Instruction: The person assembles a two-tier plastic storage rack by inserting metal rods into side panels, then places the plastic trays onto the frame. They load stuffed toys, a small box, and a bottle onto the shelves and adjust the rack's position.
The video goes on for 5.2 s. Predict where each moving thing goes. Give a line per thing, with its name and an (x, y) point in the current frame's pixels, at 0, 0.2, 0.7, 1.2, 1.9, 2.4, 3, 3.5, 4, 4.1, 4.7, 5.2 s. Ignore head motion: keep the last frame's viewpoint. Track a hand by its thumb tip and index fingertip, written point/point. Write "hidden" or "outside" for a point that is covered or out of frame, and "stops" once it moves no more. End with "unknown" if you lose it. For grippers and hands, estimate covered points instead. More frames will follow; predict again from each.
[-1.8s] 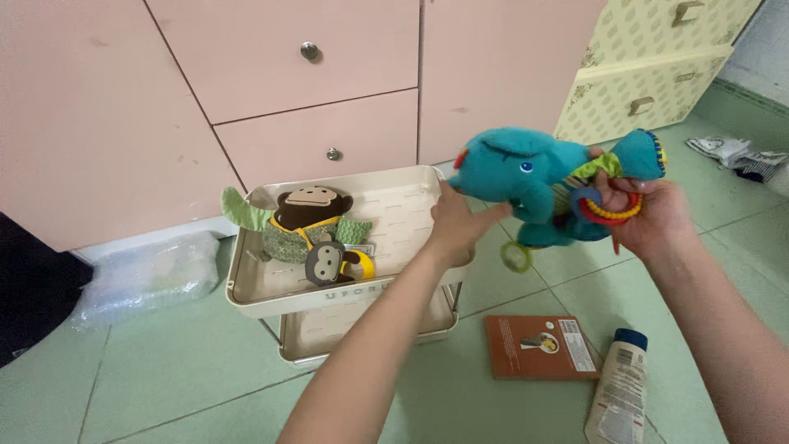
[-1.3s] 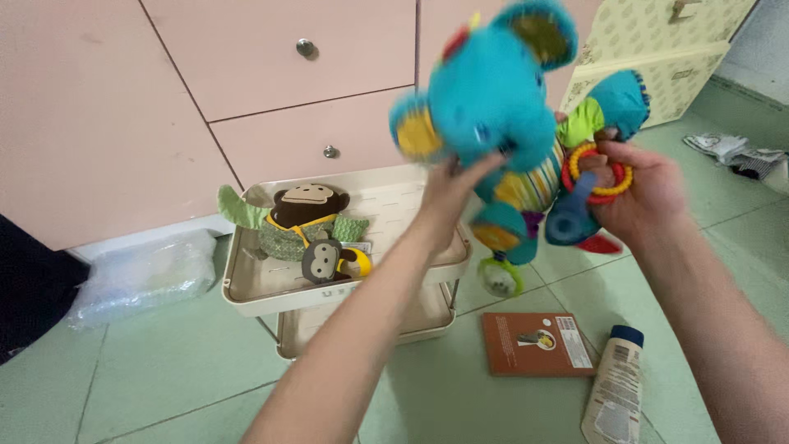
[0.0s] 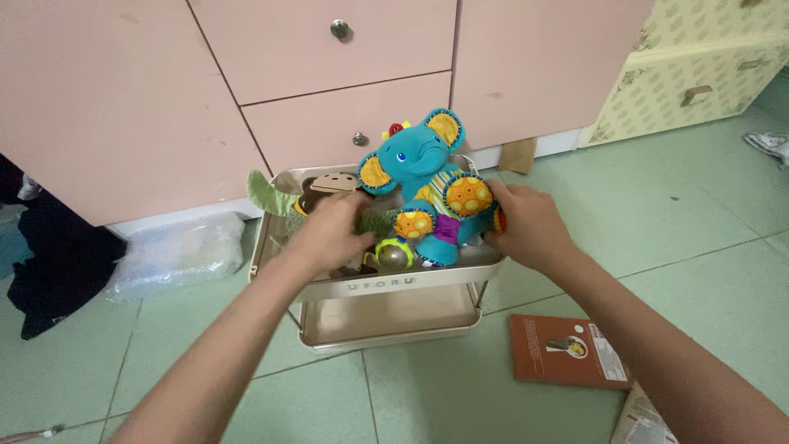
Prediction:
teal plush elephant: (434, 195) (431, 196) (434, 196) (436, 197) (438, 196) (430, 201) (421, 211) (429, 218) stops
orange-brown comic book: (570, 352) (570, 352) (570, 352) (570, 352) (570, 352) (570, 352) (570, 352) (570, 352) (565, 352) (564, 354) (569, 356) (545, 352)
cream lotion tube with blue cap: (641, 422) (641, 422) (641, 422) (641, 422) (641, 422) (641, 422) (641, 422) (641, 422) (660, 414) (659, 412) (624, 393) (613, 389)
left hand: (371, 240)/(368, 205) (337, 257)/(327, 218) (433, 270)/(410, 269) (435, 276)/(428, 272) (411, 207)/(385, 174) (344, 254)/(318, 189) (303, 252)/(320, 202) (497, 334)/(506, 318) (545, 384)/(525, 315) (541, 385)/(526, 314) (558, 362)/(536, 345) (529, 339)/(528, 334)
right hand: (489, 235)/(487, 190) (484, 223)/(483, 194) (467, 227)/(473, 186) (467, 262)/(460, 244) (634, 189)/(633, 180) (440, 243)/(457, 161) (451, 203)/(464, 174) (588, 261)/(601, 245) (646, 399)/(687, 400) (635, 402)/(680, 406) (604, 386)/(610, 388) (609, 367)/(619, 376)

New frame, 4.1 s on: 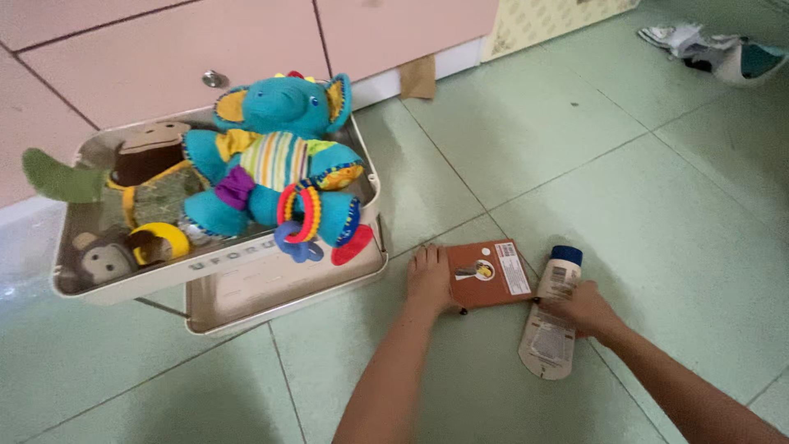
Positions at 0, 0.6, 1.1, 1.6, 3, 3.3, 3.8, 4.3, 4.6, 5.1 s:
orange-brown comic book: (478, 275) (481, 277) (456, 279) (421, 296) (245, 313) (247, 338) (287, 298) (300, 290) (292, 286) (248, 296)
cream lotion tube with blue cap: (551, 316) (519, 307) (513, 302) (493, 305) (458, 315) (369, 334) (302, 280) (324, 284) (332, 297) (328, 305)
left hand: (461, 309)/(440, 245) (472, 285)/(452, 272) (441, 270)/(441, 265) (406, 288)/(416, 276) (214, 340)/(225, 306) (223, 329)/(205, 303) (242, 261)/(238, 264) (260, 258)/(248, 260) (271, 261)/(261, 253) (284, 295)/(267, 269)
right hand: (543, 303)/(580, 296) (516, 295)/(522, 294) (520, 276)/(530, 282) (537, 273)/(496, 256) (498, 286)/(479, 271) (422, 321)/(421, 299) (360, 243)/(368, 239) (371, 257)/(376, 253) (381, 285)/(388, 281) (377, 303)/(381, 287)

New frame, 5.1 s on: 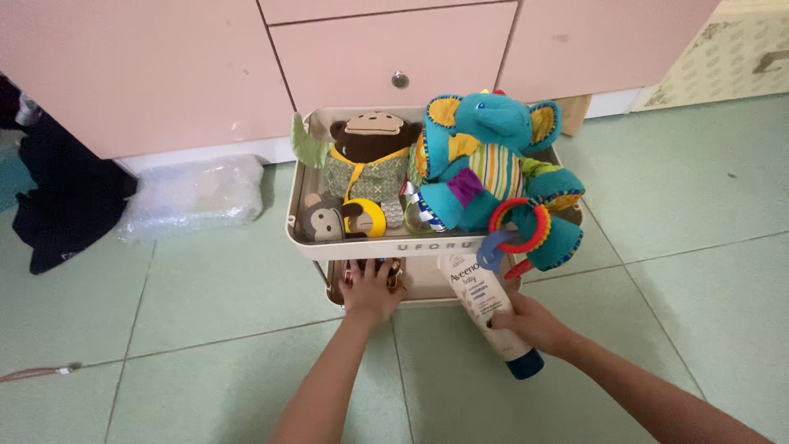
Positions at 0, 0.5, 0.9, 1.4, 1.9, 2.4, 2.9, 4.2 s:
teal plush elephant: (493, 170) (493, 170) (493, 170) (493, 170) (506, 183) (510, 158) (507, 141) (505, 134)
brown and green plush monkey: (366, 170) (366, 170) (366, 170) (366, 170) (374, 185) (374, 178) (367, 168) (368, 159)
orange-brown comic book: (370, 276) (372, 293) (373, 295) (384, 287) (378, 296) (388, 299) stops
cream lotion tube with blue cap: (488, 311) (500, 325) (536, 328) (528, 317) (544, 310) (556, 282) (561, 269) (482, 269)
cream two-tier storage rack: (427, 222) (427, 222) (427, 222) (427, 222) (439, 238) (446, 240) (445, 242) (440, 235)
left hand: (403, 286)/(389, 257) (399, 326)/(398, 307) (398, 317)/(404, 303) (386, 308)/(378, 305) (323, 266)/(327, 260) (357, 267)/(328, 257) (326, 226)/(320, 229) (327, 219)/(310, 219)
right hand: (493, 321)/(493, 306) (507, 338)/(499, 319) (525, 307)/(523, 295) (519, 290)/(515, 281) (530, 294)/(531, 281) (549, 260)/(547, 253) (556, 250)/(550, 240) (477, 271)/(489, 239)

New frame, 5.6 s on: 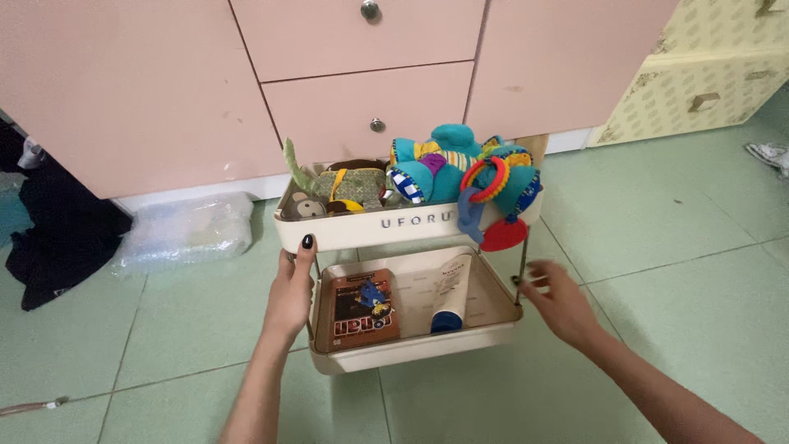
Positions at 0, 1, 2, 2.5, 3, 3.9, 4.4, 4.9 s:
teal plush elephant: (459, 168) (458, 180) (461, 181) (413, 161) (404, 166) (415, 178) (403, 173) (390, 147)
brown and green plush monkey: (348, 186) (347, 209) (383, 245) (423, 255) (453, 257) (521, 218) (518, 197) (492, 155)
orange-brown comic book: (364, 308) (377, 318) (370, 332) (433, 346) (416, 349) (484, 306) (490, 298) (485, 290)
cream lotion tube with blue cap: (452, 292) (454, 289) hidden hidden hidden (389, 287) stops
cream two-tier storage rack: (411, 249) (415, 263) (413, 272) (429, 265) (432, 266) (453, 254) (457, 249) (446, 237)
left hand: (308, 242)/(298, 246) (337, 291)/(320, 284) (300, 248)/(297, 234) (364, 325)/(361, 310) (313, 217)/(292, 194) (365, 257)/(336, 227) (373, 241)/(336, 203) (368, 184)/(332, 181)
right hand: (516, 283)/(529, 267) (541, 226)/(526, 225) (464, 284)/(484, 249) (507, 216)/(496, 203) (446, 389)/(462, 313) (557, 288)/(565, 273) (567, 265)/(564, 269) (556, 216)/(556, 233)

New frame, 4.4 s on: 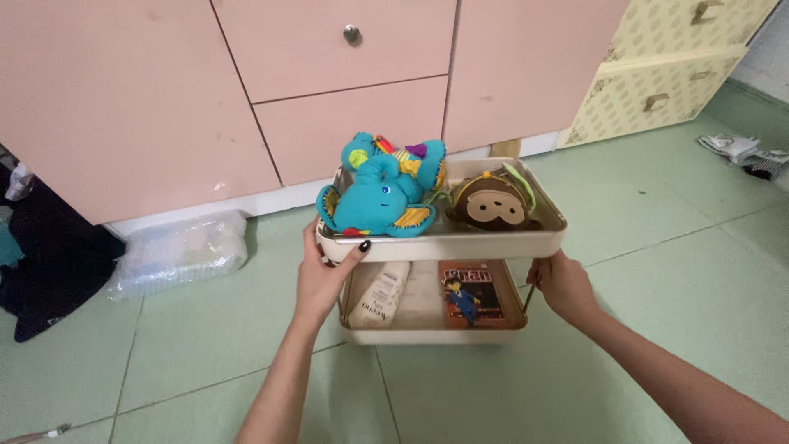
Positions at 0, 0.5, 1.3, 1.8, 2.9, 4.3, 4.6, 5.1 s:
teal plush elephant: (385, 185) (371, 163) (367, 174) (370, 174) (391, 157) (451, 197) (443, 193) (438, 219)
brown and green plush monkey: (491, 201) (465, 165) (466, 183) (457, 198) (427, 229) (352, 223) (347, 224) (333, 230)
orange-brown comic book: (472, 295) (468, 287) (454, 286) (446, 290) (425, 305) (358, 307) (356, 306) (344, 310)
cream lotion tube with blue cap: (382, 296) (380, 292) (371, 281) (363, 277) hidden (427, 284) (419, 278) (414, 298)
cream two-tier storage rack: (439, 252) (429, 241) (416, 241) (409, 243) (412, 247) (399, 248) (393, 247) (388, 255)
left hand: (361, 250)/(325, 216) (353, 198)/(320, 196) (335, 225)/(308, 199) (326, 246)/(294, 223) (353, 248)/(333, 223) (282, 250)/(276, 230) (313, 292)/(314, 272) (288, 286)/(292, 277)
right hand: (541, 259)/(539, 264) (528, 216)/(529, 231) (520, 254)/(514, 262) (499, 273)/(496, 279) (495, 234)/(476, 250) (473, 270)/(475, 253) (490, 251)/(487, 238) (497, 275)/(497, 273)

